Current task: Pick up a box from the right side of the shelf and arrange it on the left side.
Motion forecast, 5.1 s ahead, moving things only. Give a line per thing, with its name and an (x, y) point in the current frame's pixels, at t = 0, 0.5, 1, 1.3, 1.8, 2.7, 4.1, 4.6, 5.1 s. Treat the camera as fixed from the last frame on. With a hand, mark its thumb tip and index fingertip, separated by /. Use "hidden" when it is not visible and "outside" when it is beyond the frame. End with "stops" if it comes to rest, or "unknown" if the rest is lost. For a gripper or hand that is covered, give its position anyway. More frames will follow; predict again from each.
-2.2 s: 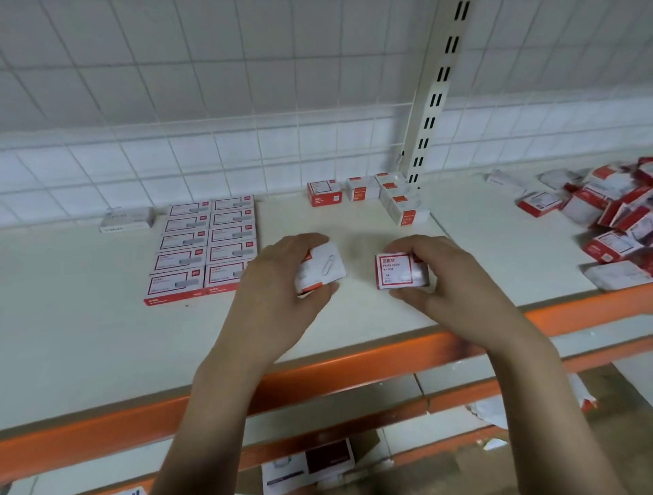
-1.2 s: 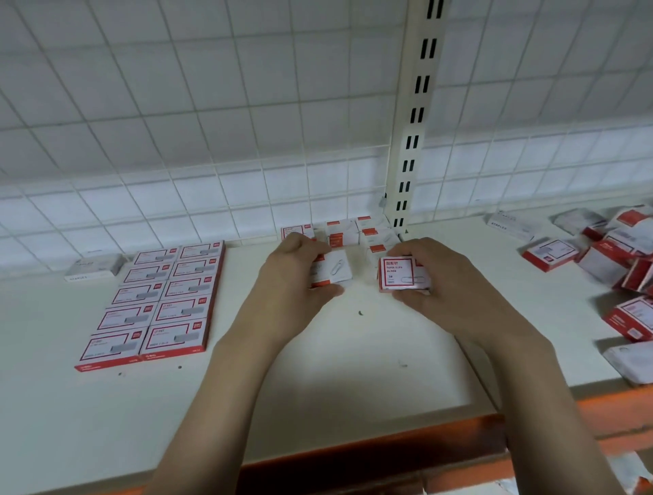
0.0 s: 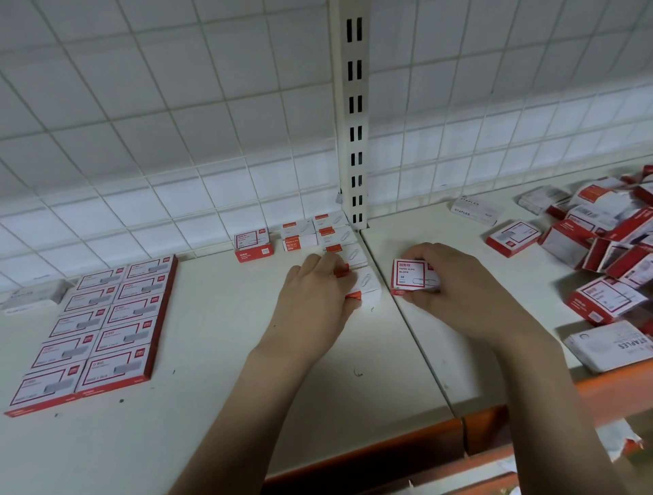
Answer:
small red and white box: (415, 276) (423, 281) (394, 272) (309, 279) (237, 282) (231, 282) (222, 250) stops
left hand: (347, 320)/(345, 295) (342, 309)/(342, 287) (309, 283)/(304, 247) (223, 307)/(219, 276) (177, 330)/(174, 300) (224, 300)/(220, 268) (222, 272)/(217, 243) (354, 294)/(356, 259) (547, 256)/(527, 221)
right hand: (398, 288)/(399, 257) (408, 292)/(406, 261) (372, 287)/(372, 250) (286, 298)/(277, 256) (215, 304)/(206, 271) (261, 274)/(254, 247) (256, 270)/(249, 237) (411, 300)/(412, 252) (610, 257)/(593, 218)

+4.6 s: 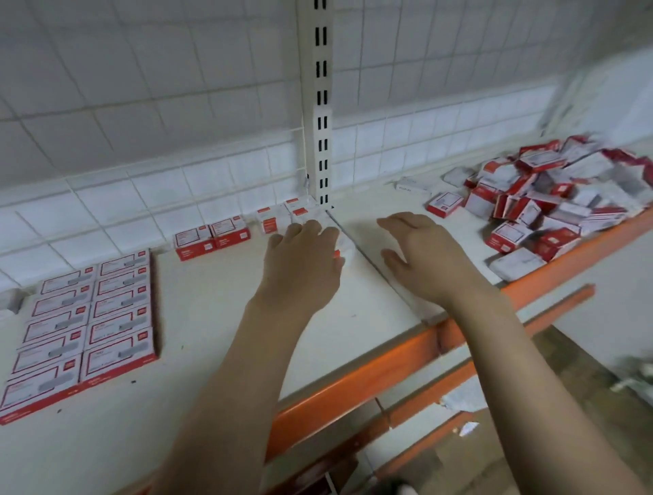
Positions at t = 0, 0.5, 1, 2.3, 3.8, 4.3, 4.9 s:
flat red and white staple box: (445, 203) (445, 203) (445, 203) (441, 191) (208, 287) (189, 280) (207, 308)
flat red and white staple box: (524, 211) (524, 211) (524, 211) (532, 188) (303, 269) (278, 255) (279, 264)
left hand: (342, 249)/(336, 223) (470, 205)/(454, 184) (486, 216)/(473, 186) (444, 197)/(421, 188) (207, 310)/(187, 280) (186, 307)/(165, 268) (209, 332)/(190, 308)
right hand: (384, 249)/(378, 214) (507, 203)/(494, 178) (539, 210)/(524, 192) (528, 194)/(522, 185) (303, 300)/(295, 233) (276, 285)/(271, 219) (279, 293)/(269, 230)

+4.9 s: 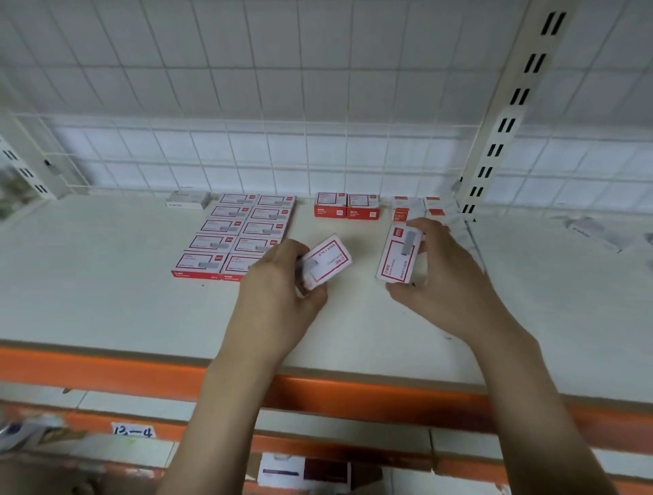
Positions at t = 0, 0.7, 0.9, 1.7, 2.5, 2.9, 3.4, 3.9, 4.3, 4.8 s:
flat red and white staple box: (323, 262) (229, 244) (181, 235) (151, 275) (180, 310) (193, 292) (199, 285) (190, 285) (192, 286) (196, 286)
flat red and white staple box: (399, 253) (314, 238) (271, 240) (239, 271) (252, 296) (257, 298) (259, 299) (241, 308) (240, 307) (235, 295)
left hand: (317, 283)/(311, 256) (247, 266)/(222, 202) (200, 263)/(173, 195) (170, 295)/(147, 242) (173, 317)/(185, 278) (185, 298)/(200, 275) (188, 293)/(202, 271) (173, 286)/(188, 248) (178, 289)/(196, 255) (176, 292)/(196, 267)
right hand: (386, 280)/(404, 218) (301, 265)/(316, 207) (255, 263)/(274, 210) (219, 297)/(247, 233) (226, 319)/(263, 256) (229, 321)/(269, 258) (227, 319)/(274, 262) (216, 298)/(268, 288) (235, 318)/(241, 293) (226, 302)/(235, 279)

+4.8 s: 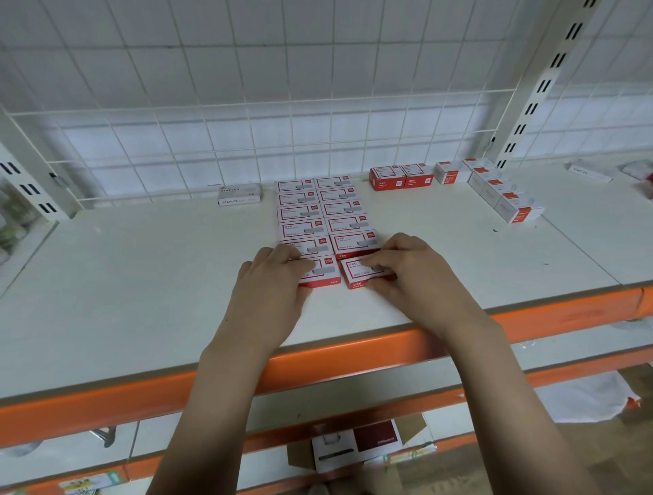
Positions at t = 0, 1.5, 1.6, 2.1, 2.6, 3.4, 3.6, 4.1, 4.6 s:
flat red and white staple box: (316, 272) (285, 280) stops
flat red and white staple box: (365, 269) (389, 260) stops
white staples box: (590, 171) (590, 171) (590, 171) (590, 171) (608, 172) (644, 172) outside outside (607, 219)
small red and white box: hidden outside outside outside outside outside outside outside (646, 212)
left hand: (310, 278)/(315, 251) (528, 239)/(524, 214) (581, 238)/(573, 213) outside/(643, 199) (612, 173)/(624, 152) outside outside outside (628, 233)/(616, 202)
right hand: (365, 276)/(358, 255) (585, 255)/(574, 228) (636, 250)/(623, 225) outside outside outside outside outside outside/(649, 184)

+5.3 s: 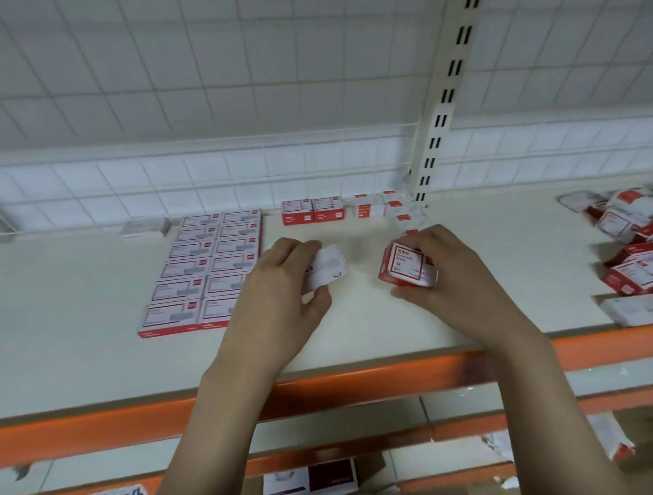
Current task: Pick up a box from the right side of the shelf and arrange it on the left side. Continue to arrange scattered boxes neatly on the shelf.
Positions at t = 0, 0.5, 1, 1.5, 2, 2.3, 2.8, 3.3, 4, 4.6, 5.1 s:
white staples box: (323, 267) (254, 274) (252, 252) (257, 232) (267, 227) (275, 231) (267, 236) (244, 264) (41, 273) (56, 235) (38, 233)
small red and white box: (408, 265) (364, 276) (356, 259) (354, 246) (340, 232) (339, 233) (332, 222) stops
left hand: (321, 287)/(320, 247) (261, 290)/(261, 246) (257, 268)/(260, 233) (261, 254)/(260, 220) (271, 248)/(270, 216) (278, 249)/(274, 219) (269, 257)/(266, 226) (245, 287)/(240, 250) (66, 288)/(74, 268) (75, 238)/(82, 233) (95, 249)/(102, 230)
right hand: (392, 290)/(390, 240) (348, 299)/(339, 252) (341, 281)/(338, 244) (344, 264)/(337, 232) (334, 239)/(325, 216) (346, 241)/(334, 224) (340, 239)/(329, 212) (315, 246)/(306, 218) (166, 265)/(169, 245) (159, 260)/(161, 236) (151, 263)/(153, 241)

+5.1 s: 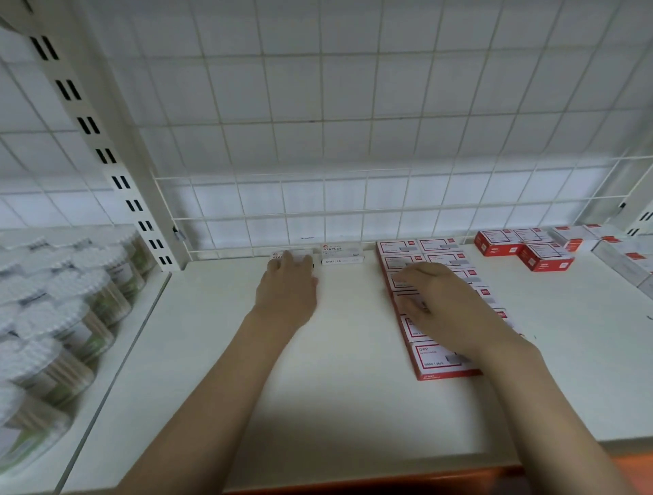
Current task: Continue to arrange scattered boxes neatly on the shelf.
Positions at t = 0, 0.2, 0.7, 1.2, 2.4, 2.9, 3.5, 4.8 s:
white staples box: (294, 256) (298, 254) (303, 251) (307, 253) (637, 284) hidden hidden hidden
left hand: (311, 272)/(307, 252) (324, 269)/(319, 244) (335, 264)/(327, 246) (342, 263)/(330, 243) outside outside outside outside
right hand: (399, 294)/(388, 269) (395, 294)/(386, 272) (401, 297)/(393, 275) (418, 294)/(407, 269) outside outside outside outside

